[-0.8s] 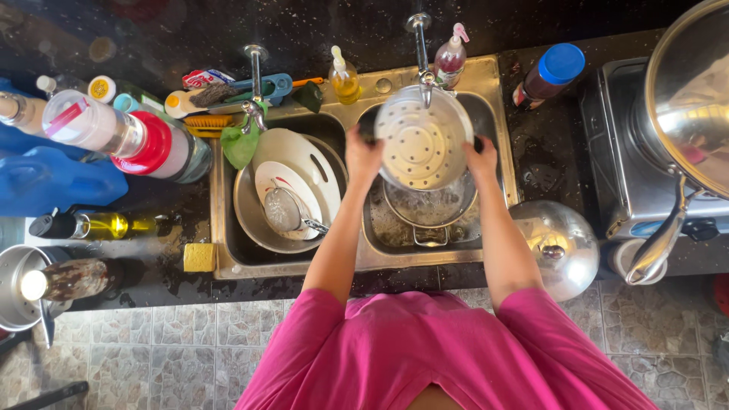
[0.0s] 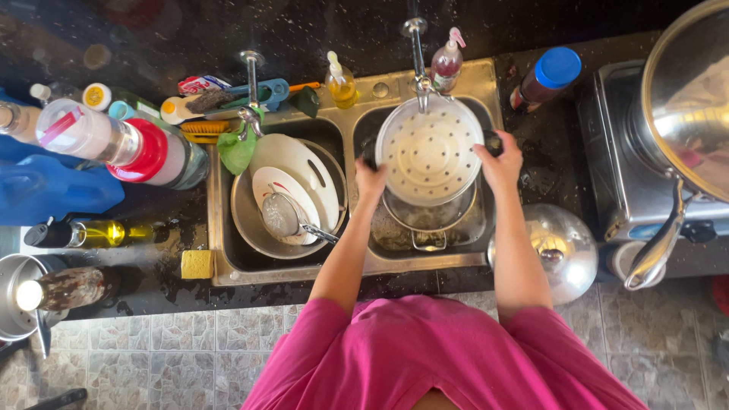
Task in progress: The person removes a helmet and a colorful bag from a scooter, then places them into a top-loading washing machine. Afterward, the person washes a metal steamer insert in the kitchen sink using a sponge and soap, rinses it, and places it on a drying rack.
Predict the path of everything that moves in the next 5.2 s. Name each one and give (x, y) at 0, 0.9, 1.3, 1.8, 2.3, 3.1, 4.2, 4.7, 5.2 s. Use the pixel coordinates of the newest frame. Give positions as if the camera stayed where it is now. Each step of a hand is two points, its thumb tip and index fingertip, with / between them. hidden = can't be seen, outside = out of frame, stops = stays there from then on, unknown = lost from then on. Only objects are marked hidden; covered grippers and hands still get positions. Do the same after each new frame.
perforated metal steamer insert: (429, 149) (401, 142) (362, 143) (378, 165) (245, 247) outside outside outside outside
left hand: (383, 164)/(361, 154) (368, 148)/(350, 140) (331, 159)/(305, 128) (358, 205)/(341, 162) (226, 280)/(163, 257) outside outside outside outside
right hand: (477, 148)/(490, 136) (445, 131)/(446, 130) (417, 112)/(415, 113) (437, 156)/(432, 117) (304, 214)/(282, 199) outside outside outside outside

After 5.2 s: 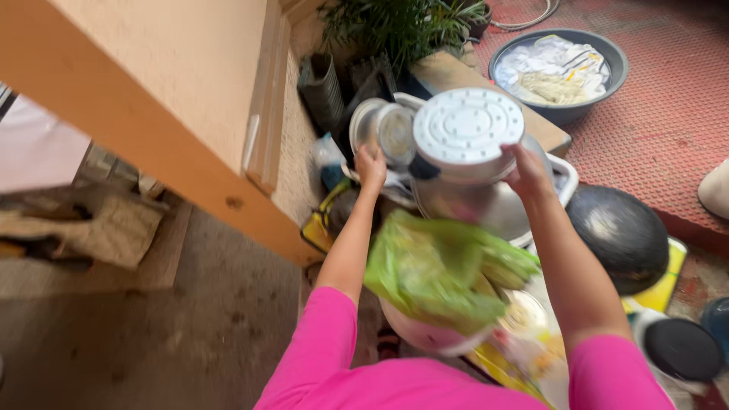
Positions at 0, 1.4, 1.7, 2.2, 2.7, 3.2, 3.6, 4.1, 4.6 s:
perforated metal steamer insert: (468, 134) (417, 124) (416, 125) (416, 125) hidden hidden hidden hidden hidden
aluminum rice cooker pot: (385, 131) (350, 95) (344, 97) (341, 88) (425, 95) outside outside outside hidden
glass lid with black knob: hidden hidden hidden (367, 158) (524, 199) outside outside outside hidden
left hand: (381, 143)/(366, 141) (297, 85)/(310, 89) (290, 90)/(304, 95) (281, 81)/(298, 89) (405, 111)/(395, 94) outside outside outside unknown
right hand: (509, 146)/(504, 142) (409, 133)/(438, 123) (378, 190)/(384, 179) (388, 169)/(391, 169) (554, 231)/(557, 237) outside outside outside unknown

